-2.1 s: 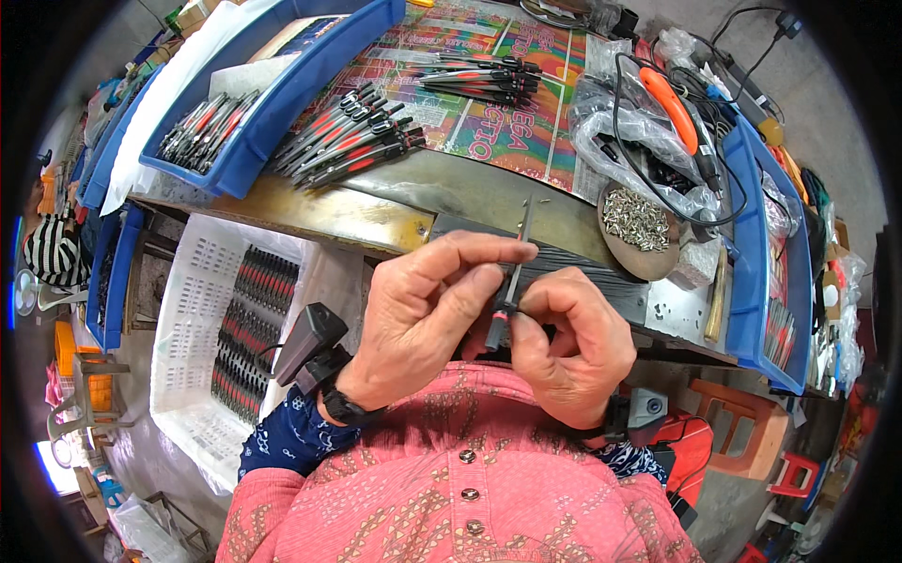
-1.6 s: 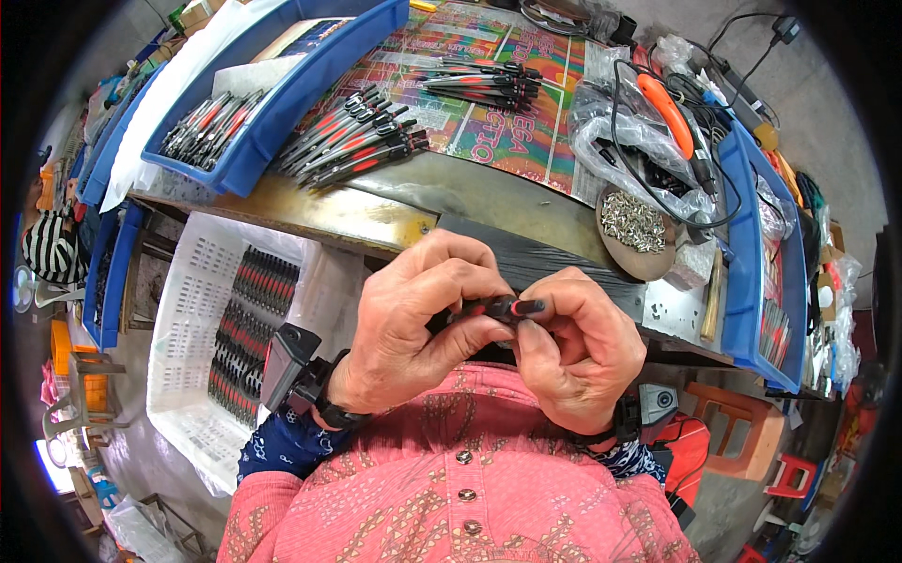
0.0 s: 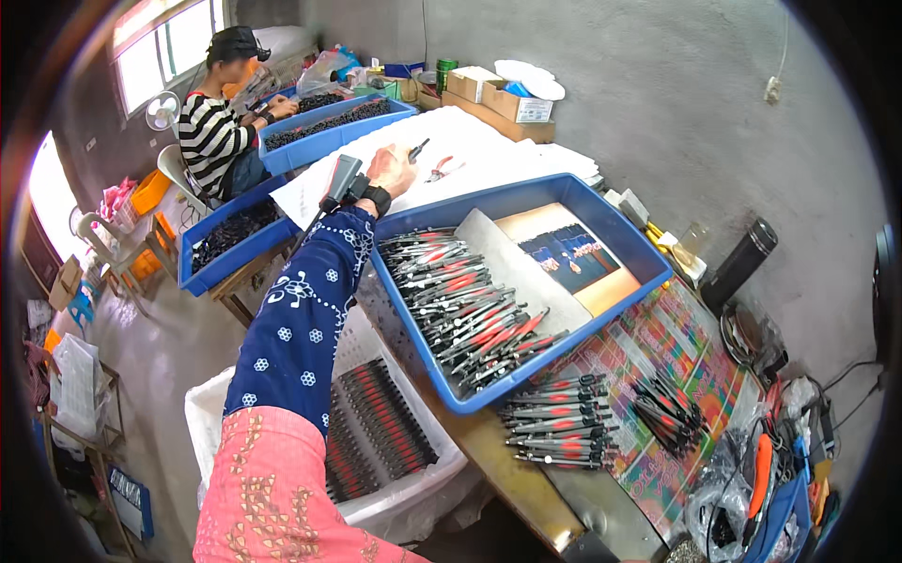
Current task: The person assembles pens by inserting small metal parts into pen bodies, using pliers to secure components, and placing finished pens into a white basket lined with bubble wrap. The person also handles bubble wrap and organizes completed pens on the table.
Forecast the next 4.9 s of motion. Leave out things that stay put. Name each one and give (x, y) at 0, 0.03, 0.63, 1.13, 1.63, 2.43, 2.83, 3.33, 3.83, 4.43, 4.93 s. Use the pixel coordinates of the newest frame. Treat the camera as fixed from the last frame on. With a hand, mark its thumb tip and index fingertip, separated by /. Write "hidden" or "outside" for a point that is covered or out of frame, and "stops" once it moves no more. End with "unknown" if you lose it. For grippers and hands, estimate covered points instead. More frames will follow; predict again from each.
grey and red pen-like compass body: (410, 156) (411, 158) (413, 163) (414, 166) (382, 146) (502, 530) (544, 539) (562, 558) (562, 562) outside (551, 552)
red-handled pliers: (441, 170) (441, 170) (441, 170) (443, 166) (439, 138) outside outside outside outside outside outside
black stemmed cap with red ring: (419, 148) (419, 150) (421, 156) (421, 161) (383, 130) (525, 513) (563, 528) (580, 547) (579, 552) (576, 557) (569, 540)
left hand: (414, 163)/(408, 159) (415, 165)/(410, 161) (414, 169)/(409, 172) (421, 181)/(409, 184) (408, 149)/(405, 152) (534, 560)/(535, 552) (547, 550)/(566, 526) outside/(578, 541) outside/(578, 546) outside/(572, 552) (551, 560)/(568, 544)
right hand: outside outside outside outside (606, 562)/(614, 562) outside/(587, 546) outside outside outside outside outside

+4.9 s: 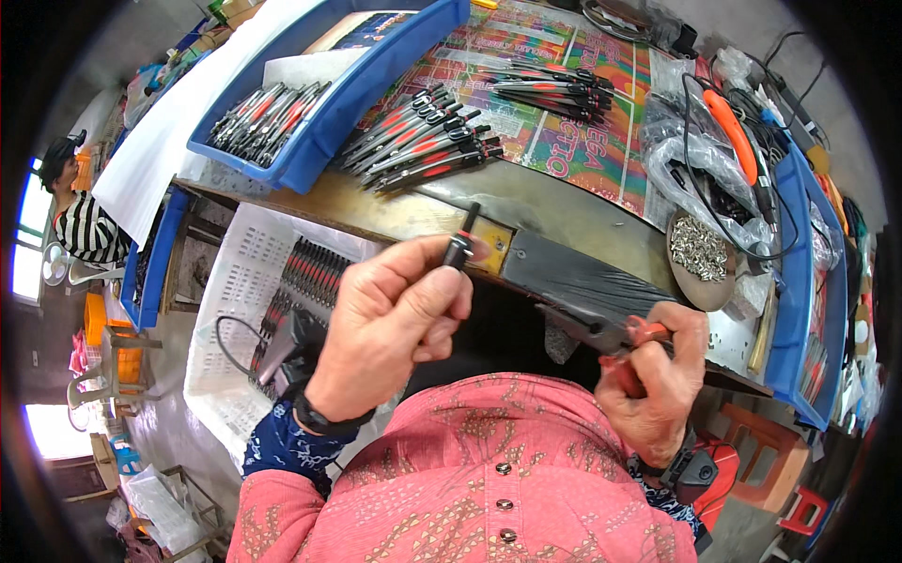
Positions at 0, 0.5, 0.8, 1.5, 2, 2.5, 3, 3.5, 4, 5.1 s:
grey and red pen-like compass body: (451, 266) (493, 295) (496, 299) (492, 300) (484, 312) (484, 321) (436, 272) (457, 298) (466, 298) (494, 278)
red-handled pliers: (613, 339) (589, 338) (591, 337) (571, 354) (562, 367) (562, 376) (583, 346) (574, 353) (574, 353) (645, 235)
black stemmed cap with red ring: (462, 238) (506, 270) (509, 275) (507, 278) (502, 296) (506, 306) (442, 249) (468, 270) (477, 272) (498, 253)
small metal screw: hidden hidden hidden hidden hidden hidden (523, 299) (508, 309) (504, 314) (531, 296)
left hand: (449, 273)/(476, 249) (491, 304)/(521, 278) (494, 307)/(522, 281) (499, 319)/(503, 276) (496, 327)/(495, 283) (491, 335)/(491, 292) (438, 285)/(452, 250) (483, 305)/(493, 291) (494, 297)/(495, 300) (520, 283)/(518, 286)
right hand: (613, 359)/(634, 356) (586, 365)/(604, 354) (587, 358)/(604, 352) (576, 383)/(591, 379) (565, 399)/(579, 396) (566, 412)/(578, 401) (591, 374)/(603, 367) (580, 372)/(594, 370) (581, 372)/(595, 370) (641, 278)/(660, 257)

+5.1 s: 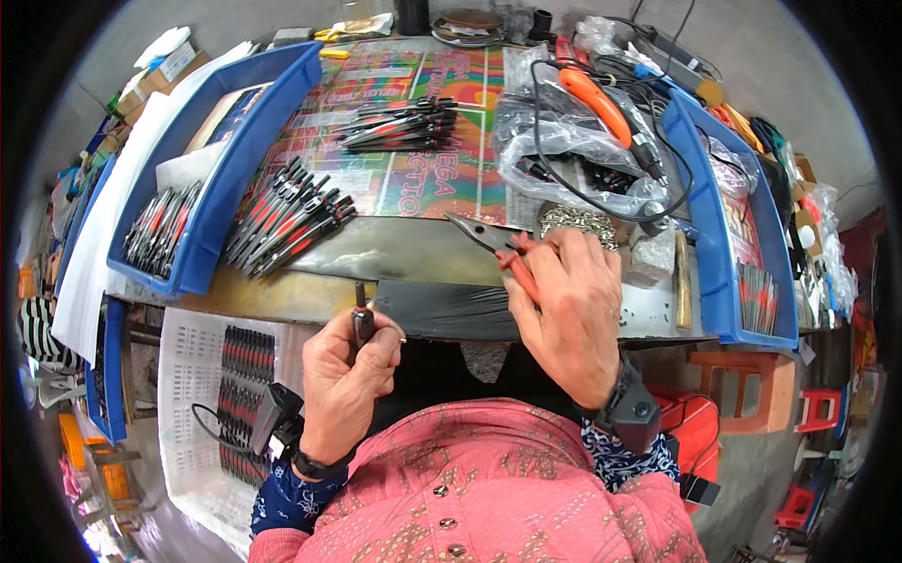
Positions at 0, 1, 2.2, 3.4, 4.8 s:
grey and red pen-like compass body: (364, 334) (314, 356) (275, 354) (336, 344) (440, 368)
red-handled pliers: (500, 246) (432, 175) (378, 79) stops
black stemmed cap with red ring: (361, 310) (314, 329) (273, 333) (336, 315) (452, 339)
small metal screw: (403, 339) (346, 356) (297, 348) (376, 345) (484, 372)
left hand: (387, 332)/(390, 334) (333, 347)/(341, 353) (286, 343)/(295, 350) (359, 335)/(368, 343) (470, 377)/(473, 372)
right hand: (517, 285)/(530, 259) (433, 196)/(455, 182) (375, 88)/(389, 75) (392, 351)/(384, 339) (493, 373)/(499, 368)

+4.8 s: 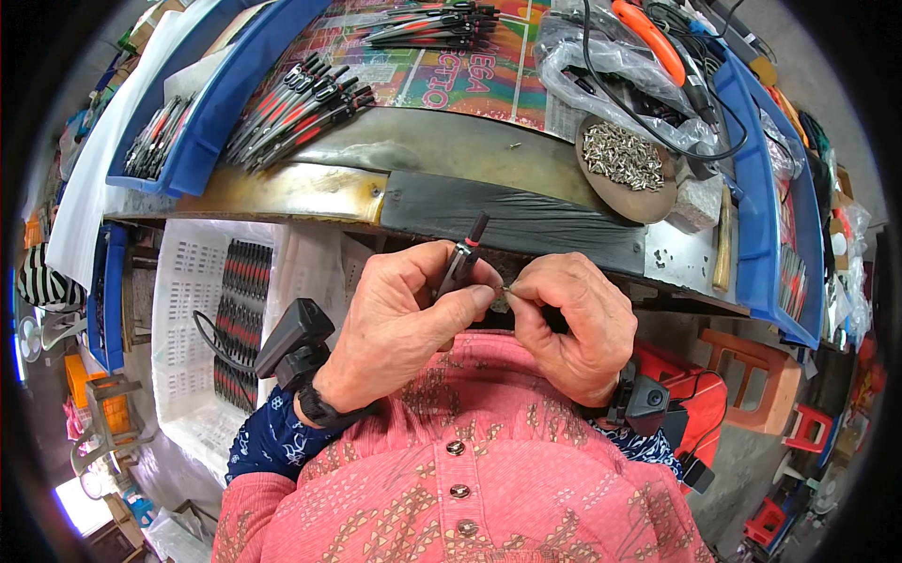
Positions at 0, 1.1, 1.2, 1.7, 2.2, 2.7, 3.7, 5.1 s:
grey and red pen-like compass body: (452, 277) (452, 282) (450, 282) (457, 280) (491, 316) (472, 315) (480, 302) (509, 300)
black stemmed cap with red ring: (471, 243) (472, 249) (467, 248) (472, 247) (521, 302) hidden hidden hidden
left hand: (487, 292)/(491, 288) (482, 294)/(486, 290) (482, 295)/(485, 291) (479, 299)/(499, 284) (499, 328)/(515, 324) (471, 329)/(484, 300) (480, 312)/(481, 296) (502, 313)/(516, 284)
right hand: (515, 292)/(524, 284) (503, 294)/(514, 289) (502, 297)/(513, 292) (516, 298)/(525, 291) (538, 306)/(544, 279) (529, 322)/(530, 313) (616, 278)/(616, 278) (622, 300)/(629, 301)

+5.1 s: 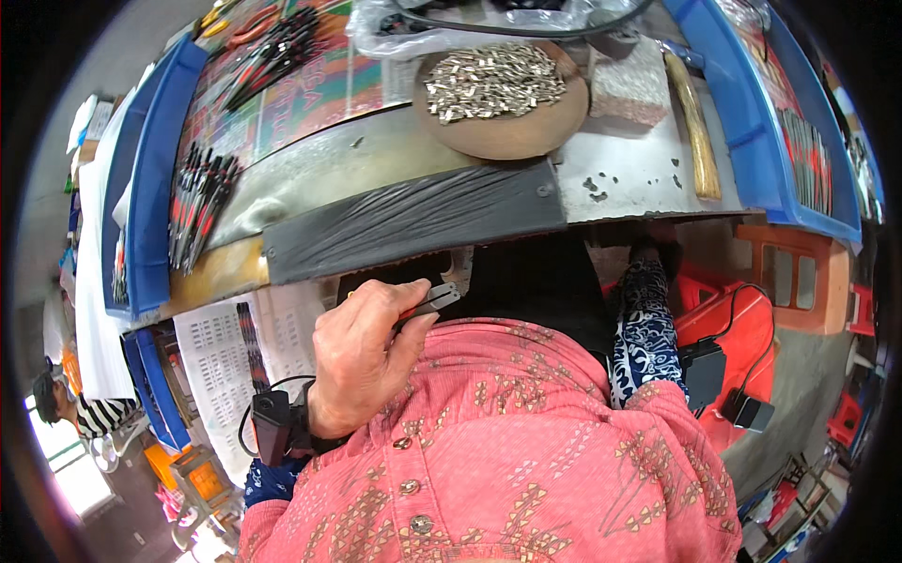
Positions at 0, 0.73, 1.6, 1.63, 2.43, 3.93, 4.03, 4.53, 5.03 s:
grey and red pen-like compass body: (427, 303) (408, 305) (330, 299) (323, 298) (291, 296) (317, 276) (317, 275) (317, 295) (352, 322)
black stemmed cap with red ring: hidden hidden hidden hidden hidden hidden hidden (411, 8) (399, 278)
left hand: (428, 316)/(423, 285) (414, 317)/(408, 289) (304, 304)/(349, 298) (299, 304)/(345, 296) (263, 303)/(309, 288) (319, 290)/(319, 276) (320, 289)/(321, 277) (324, 307)/(313, 291) (361, 334)/(338, 308)
right hand: (640, 219)/(649, 218) (630, 220)/(641, 226) (604, 196)/(611, 179) (600, 197)/(607, 179) (478, 325)/(477, 291) (454, 25)/(462, 23) (456, 26)/(464, 25) (428, 21)/(425, 2) (417, 268)/(394, 254)

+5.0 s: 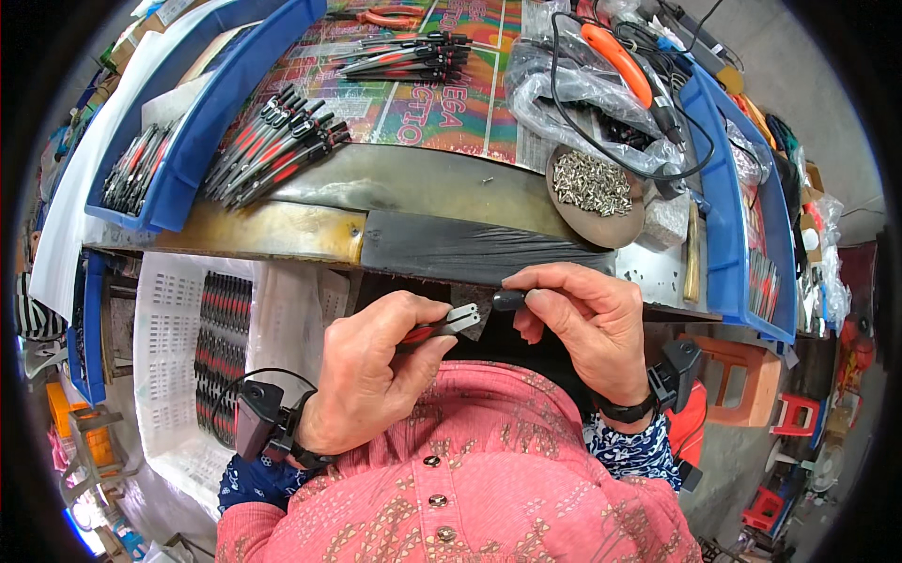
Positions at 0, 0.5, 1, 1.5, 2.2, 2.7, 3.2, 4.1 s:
grey and red pen-like compass body: (444, 325) (460, 333) (466, 341) (466, 351) (458, 361) (461, 365) (476, 341) (423, 302)
black stemmed cap with red ring: (509, 300) (507, 321) (499, 329) (486, 344) (483, 355) (480, 362) (493, 338) (455, 289)
left hand: (444, 339)/(439, 309) (452, 348)/(451, 321) (455, 355)/(457, 327) (458, 362)/(465, 339) (461, 370)/(460, 350) (465, 372)/(462, 354) (471, 351)/(475, 325) (431, 314)/(427, 280)
right hand: (530, 296)/(509, 280) (529, 304)/(509, 297) (516, 306)/(503, 313) (497, 329)/(489, 330) (484, 365)/(485, 341) (482, 368)/(483, 349) (495, 349)/(497, 322) (503, 194)/(506, 192)

